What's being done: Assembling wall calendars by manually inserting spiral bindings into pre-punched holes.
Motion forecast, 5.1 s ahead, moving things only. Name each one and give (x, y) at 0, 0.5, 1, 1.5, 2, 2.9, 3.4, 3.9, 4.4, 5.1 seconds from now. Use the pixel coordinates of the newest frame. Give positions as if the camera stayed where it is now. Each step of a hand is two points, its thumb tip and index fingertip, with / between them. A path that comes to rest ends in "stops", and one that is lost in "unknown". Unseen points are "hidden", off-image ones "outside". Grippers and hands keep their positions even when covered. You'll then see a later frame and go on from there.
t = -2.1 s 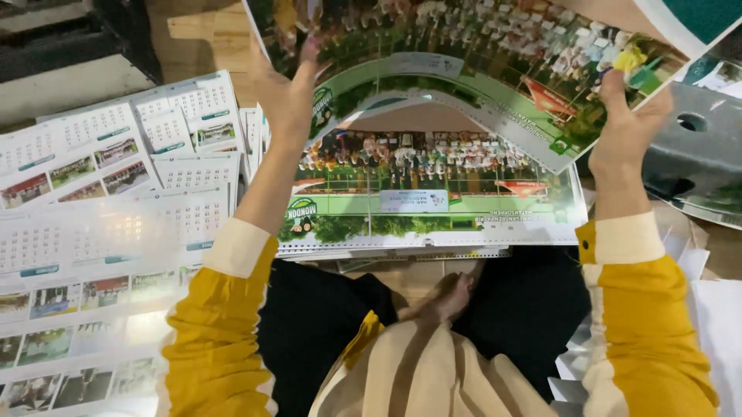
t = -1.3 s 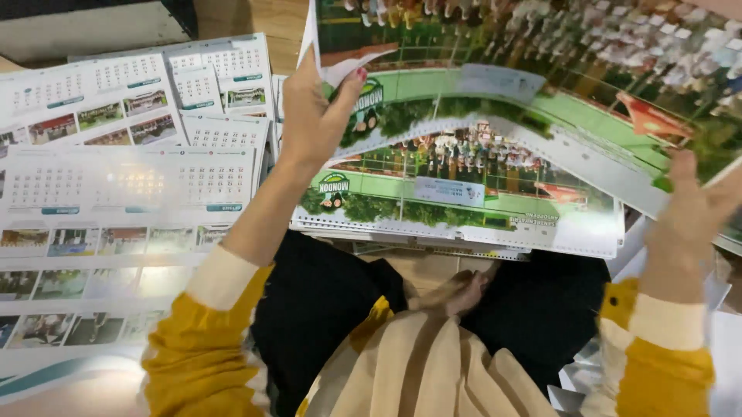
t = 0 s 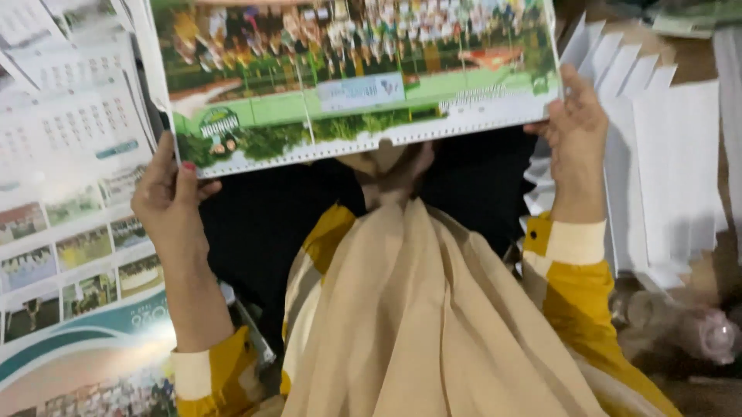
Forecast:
punched wall calendar sheets with group photo: (359, 64) (358, 63) (349, 40) (348, 8) outside outside (359, 1) outside (346, 35) (346, 35)
left hand: (187, 164)/(163, 138) (221, 188)/(176, 150) (218, 180)/(173, 140) (221, 165)/(178, 130) (219, 158)/(175, 122) (222, 150)/(177, 122) (216, 153)/(162, 120) (233, 165)/(262, 184) (284, 168)/(292, 178) (306, 165)/(311, 173)
right hand: (549, 96)/(564, 65) (536, 117)/(557, 79) (536, 107)/(561, 66) (536, 90)/(559, 49) (536, 84)/(561, 47) (536, 88)/(564, 51) (558, 92)/(582, 60) (672, 167)/(681, 170) (680, 177)/(690, 188) (682, 173)/(690, 179)

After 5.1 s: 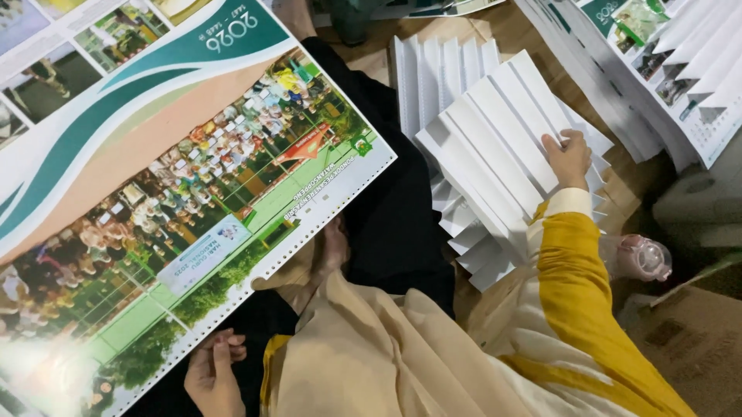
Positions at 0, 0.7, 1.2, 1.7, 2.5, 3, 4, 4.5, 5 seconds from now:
punched wall calendar sheets with group photo: (156, 174) (156, 174) (156, 174) (156, 174) (156, 174) (156, 174) (156, 174) (156, 174) (201, 212)
white wire spiral binding: hidden (518, 153) (379, 221) (364, 222) (359, 250) (360, 229) (344, 213) stops
left hand: (217, 335)/(229, 332) (329, 295)/(321, 272) (346, 266)/(333, 242) (329, 264)/(317, 246) (338, 265)/(338, 253) (328, 260)/(327, 247) (313, 246)/(317, 234) (298, 241)/(311, 240) (298, 241)/(309, 241)
right hand: (548, 136)/(559, 135) (514, 129)/(522, 127) (387, 195)/(390, 190) (393, 197)/(378, 192) (389, 239)/(410, 219) (391, 193)/(371, 195) (381, 187)/(371, 185) (374, 189)/(368, 185) (369, 184)/(366, 188)

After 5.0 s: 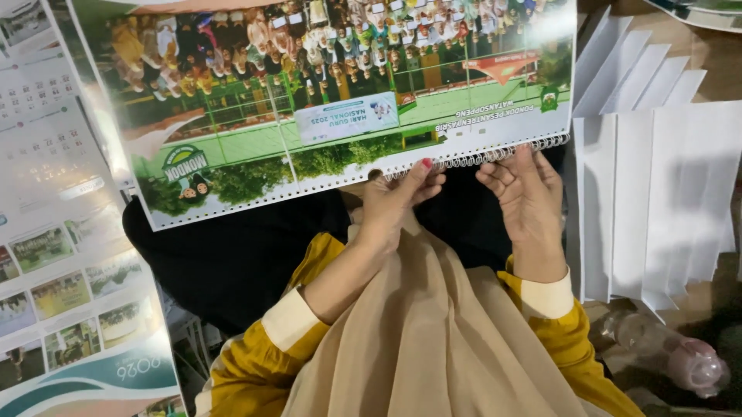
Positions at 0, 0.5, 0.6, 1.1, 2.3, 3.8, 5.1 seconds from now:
white wire spiral binding: (478, 159) (468, 160) (468, 161) (467, 157) (468, 156) (477, 158) (465, 151)
left hand: (427, 164)/(431, 171) (423, 165)/(423, 165) (422, 165)/(422, 166) (416, 169)/(410, 174) (408, 177)/(397, 182) (433, 157)/(425, 171) (410, 164)/(394, 183)
right hand: (523, 148)/(513, 151) (513, 146)/(499, 150) (512, 147)/(498, 151) (513, 144)/(501, 151) (510, 143)/(499, 150) (544, 132)/(531, 151) (517, 134)/(514, 134)

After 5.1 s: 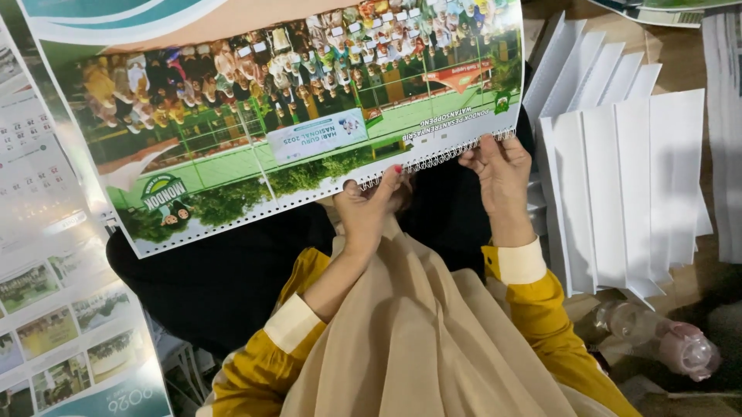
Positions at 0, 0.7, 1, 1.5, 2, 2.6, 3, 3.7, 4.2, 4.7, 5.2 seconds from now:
punched wall calendar sheets with group photo: (290, 98) (288, 98) (294, 101) (303, 97) (303, 98) (298, 100) (296, 94) (299, 83) (294, 93) (306, 103) (341, 120)
white wire spiral binding: (438, 159) (439, 160) (438, 162) (434, 163) (432, 164) (441, 165) (440, 162) (446, 166) (442, 185) (440, 208) (457, 198)
left hand: (387, 175)/(373, 194) (394, 176)/(378, 194) (400, 175)/(378, 195) (396, 174)/(376, 193) (401, 178)/(375, 195) (402, 180)/(373, 204) (405, 178)/(381, 198) (402, 177)/(381, 198) (385, 171)/(378, 192) (385, 176)/(384, 193) (304, 214)/(311, 211)
right hand: (486, 139)/(484, 139) (466, 149)/(472, 140) (456, 148)/(462, 137) (448, 158)/(453, 146) (435, 160)/(440, 156) (489, 149)/(485, 149) (470, 146)/(470, 137) (446, 155)/(447, 152) (505, 140)/(494, 150) (509, 133)/(510, 144) (512, 135)/(521, 147)

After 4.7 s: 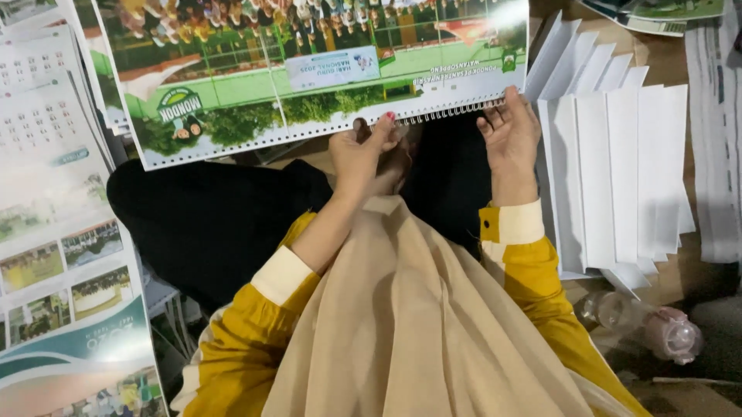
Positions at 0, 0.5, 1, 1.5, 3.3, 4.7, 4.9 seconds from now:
punched wall calendar sheets with group photo: (319, 58) (350, 77) (360, 69) (346, 63) (344, 104) stops
white wire spiral binding: (450, 111) (467, 111) (474, 107) stops
white wire spiral binding: hidden hidden hidden hidden hidden (660, 165) (418, 186)
left hand: (394, 112)/(390, 134) (315, 136)/(319, 142) (200, 177)/(170, 150) (218, 182)/(174, 156) (221, 196)/(210, 181) (328, 222)/(334, 202) (352, 243)/(350, 197)
right hand: (511, 89)/(511, 101) (513, 87)/(521, 101) (486, 102)/(485, 108) (537, 121)/(532, 118) (740, 126)/(737, 140) (643, 170)/(625, 166) (485, 172)/(495, 159)

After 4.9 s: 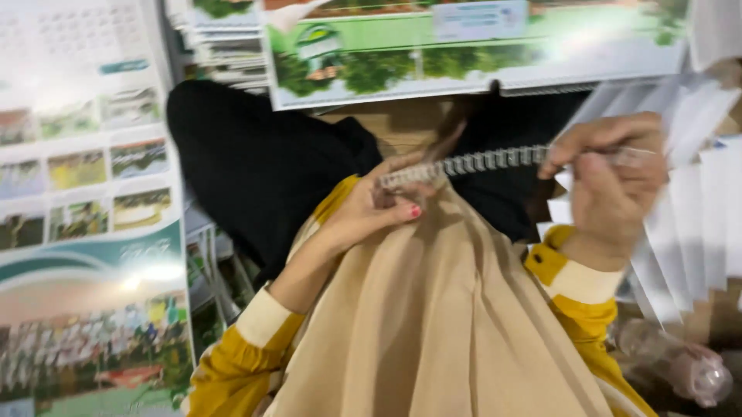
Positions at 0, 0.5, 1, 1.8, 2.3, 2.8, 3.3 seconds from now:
white wire spiral binding: (504, 158) (422, 146) (434, 158) (399, 133) (387, 106) stops
left hand: (414, 206)/(418, 158) (355, 166)/(357, 157) (393, 186)/(367, 134) (359, 140)/(352, 117) (337, 108)/(338, 114) (338, 102)/(340, 112) (335, 105)/(333, 109)
right hand: (592, 153)/(606, 140) (491, 138)/(497, 120) (424, 155)/(419, 137) (467, 137)/(439, 133) (459, 90)/(447, 108) stops

